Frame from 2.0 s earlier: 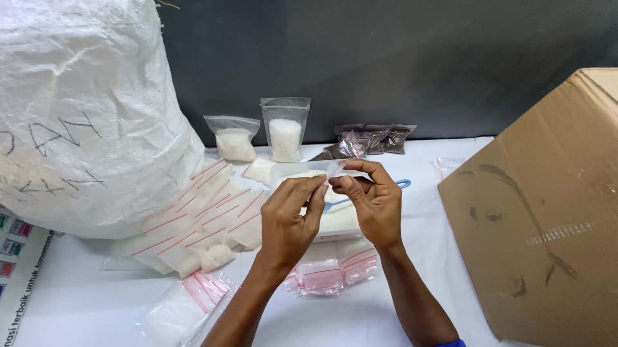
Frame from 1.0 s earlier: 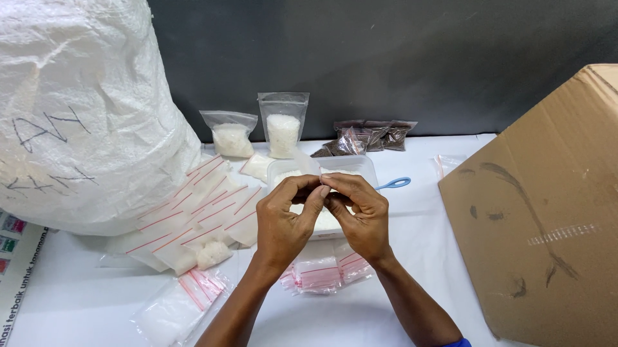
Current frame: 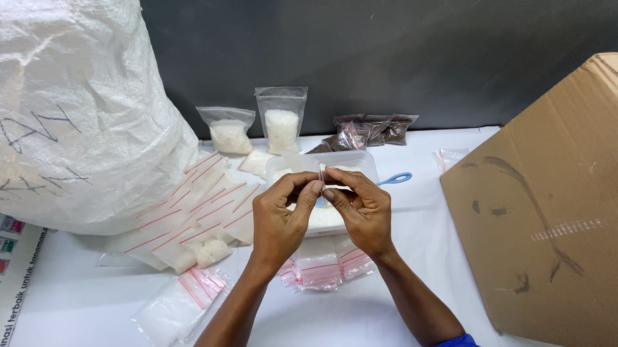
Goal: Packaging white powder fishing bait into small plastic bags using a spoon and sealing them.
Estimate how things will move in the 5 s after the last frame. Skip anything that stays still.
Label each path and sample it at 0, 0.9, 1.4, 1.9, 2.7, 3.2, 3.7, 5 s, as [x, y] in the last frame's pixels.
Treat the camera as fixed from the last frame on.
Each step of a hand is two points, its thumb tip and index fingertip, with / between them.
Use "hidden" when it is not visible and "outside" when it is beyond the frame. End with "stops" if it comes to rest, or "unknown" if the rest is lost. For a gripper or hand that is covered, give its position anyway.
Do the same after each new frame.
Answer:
small clear zip bag with red seal: [311, 169] [318, 177] [320, 178] [317, 177] [318, 177] [318, 178] [317, 179] [310, 171]
left hand: [318, 182]/[322, 176] [315, 185]/[321, 168] [331, 202]/[319, 149] [327, 194]/[317, 149] [326, 186]/[321, 150] [326, 183]/[320, 154] [327, 184]/[318, 156] [324, 181]/[305, 150]
right hand: [325, 190]/[326, 168] [336, 178]/[328, 175] [335, 177]/[327, 176] [320, 184]/[326, 174] [321, 183]/[319, 185] [319, 183]/[318, 184] [317, 183]/[314, 184] [347, 193]/[343, 193]

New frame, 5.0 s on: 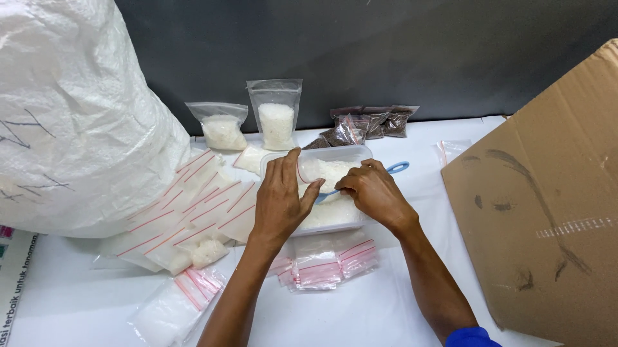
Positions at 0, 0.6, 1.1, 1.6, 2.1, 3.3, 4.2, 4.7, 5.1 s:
small clear zip bag with red seal: [304, 171] [304, 171] [311, 176] stops
light blue plastic spoon: [362, 182] [361, 184] [382, 173] [372, 173] [373, 166] [391, 166] [367, 174] [371, 179] [389, 167]
left hand: [320, 180]/[299, 148] [318, 180]/[297, 150] [320, 190]/[306, 156] [321, 197]/[310, 160] stops
right hand: [344, 191]/[340, 191] [343, 194]/[340, 199] [364, 178]/[359, 179] [351, 177]/[345, 174] [354, 171]/[348, 171] [372, 167]/[365, 167] [351, 182]/[345, 185] [351, 186]/[346, 188] [369, 170]/[364, 172]

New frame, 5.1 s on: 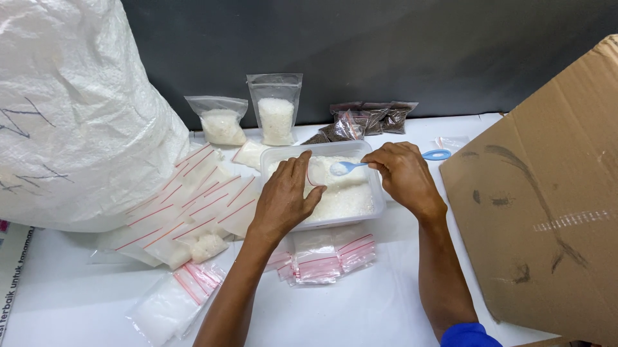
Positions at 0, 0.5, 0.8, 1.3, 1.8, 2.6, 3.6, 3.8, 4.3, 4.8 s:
light blue plastic spoon: [390, 161] [379, 161] [383, 165] [371, 175] [383, 169] [394, 161] [388, 164] [385, 162] [392, 161] [372, 176]
right hand: [370, 164]/[364, 166] [359, 165]/[352, 161] [362, 167]/[351, 164] [352, 182]/[345, 185] [363, 174]/[355, 176] [372, 164]/[364, 163] [368, 169]/[362, 170] [364, 163]/[356, 162] [368, 164]/[361, 161] [351, 185]/[344, 190]

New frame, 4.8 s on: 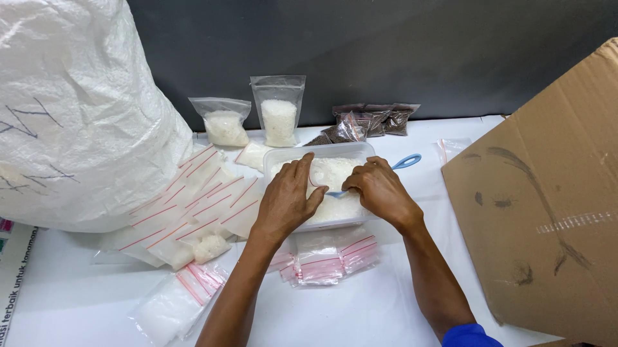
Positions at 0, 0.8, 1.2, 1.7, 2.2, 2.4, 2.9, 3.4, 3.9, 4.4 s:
light blue plastic spoon: [374, 177] [391, 164] [376, 165] [370, 174] [372, 177] [376, 174] [378, 165] [389, 158] [374, 172] [371, 180]
right hand: [354, 186]/[346, 191] [368, 167]/[362, 168] [354, 168]/[347, 165] [346, 180]/[342, 183] [354, 189]/[349, 192] [357, 186]/[353, 188] [356, 169]/[351, 167] [369, 158]/[362, 155] [350, 182]/[344, 181] [353, 188]/[346, 193]

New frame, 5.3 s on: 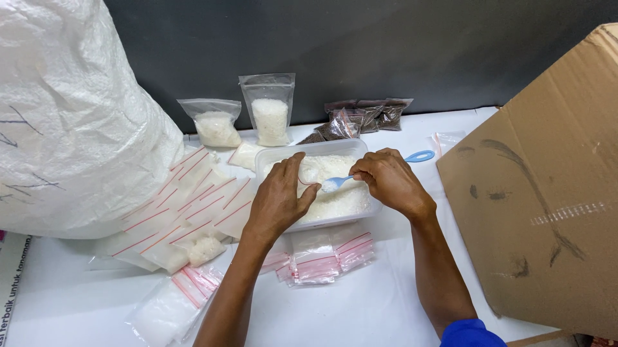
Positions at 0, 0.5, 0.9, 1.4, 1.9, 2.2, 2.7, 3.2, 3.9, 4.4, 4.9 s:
light blue plastic spoon: [378, 171] [378, 170] [384, 167] [375, 164] [382, 160] [367, 172] [378, 168] [366, 163] [365, 174] [377, 166] [364, 162]
right hand: [356, 176]/[355, 180] [356, 175]/[356, 180] [361, 170]/[361, 176] [351, 164]/[345, 162] [357, 165]/[352, 163] [347, 182]/[341, 185] [357, 176]/[354, 178] [344, 166]/[337, 163] [349, 185]/[342, 190] [356, 173]/[354, 175] [342, 166]/[338, 164]

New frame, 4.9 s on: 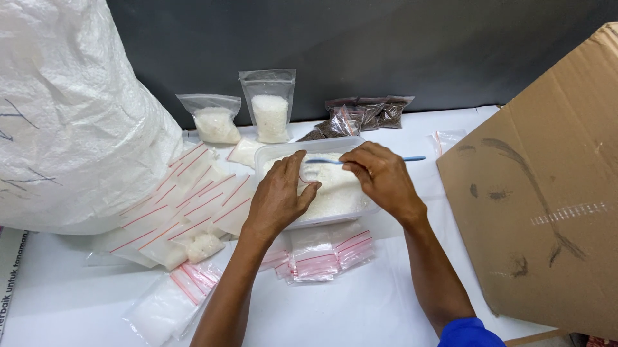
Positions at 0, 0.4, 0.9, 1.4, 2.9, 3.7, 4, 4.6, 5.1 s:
small clear zip bag with red seal: [307, 171] [307, 170] [305, 172] [309, 175] [327, 183] [328, 180] [328, 180] [327, 185] [326, 186]
light blue plastic spoon: [365, 160] [365, 179] [356, 181] stops
left hand: [314, 185]/[303, 152] [314, 184]/[303, 152] [308, 189]/[302, 151] [321, 195]/[312, 163] [323, 175]/[329, 172] [316, 174]/[321, 171] [312, 174]/[318, 171] [314, 176]/[318, 172] [318, 179]/[320, 175]
right hand: [342, 164]/[338, 161] [342, 185]/[338, 184] [312, 194]/[303, 191] [315, 188]/[308, 182] [337, 173]/[334, 165] [343, 169]/[340, 163] [345, 170]/[342, 164] [344, 172]/[342, 166] [336, 175]/[334, 169]

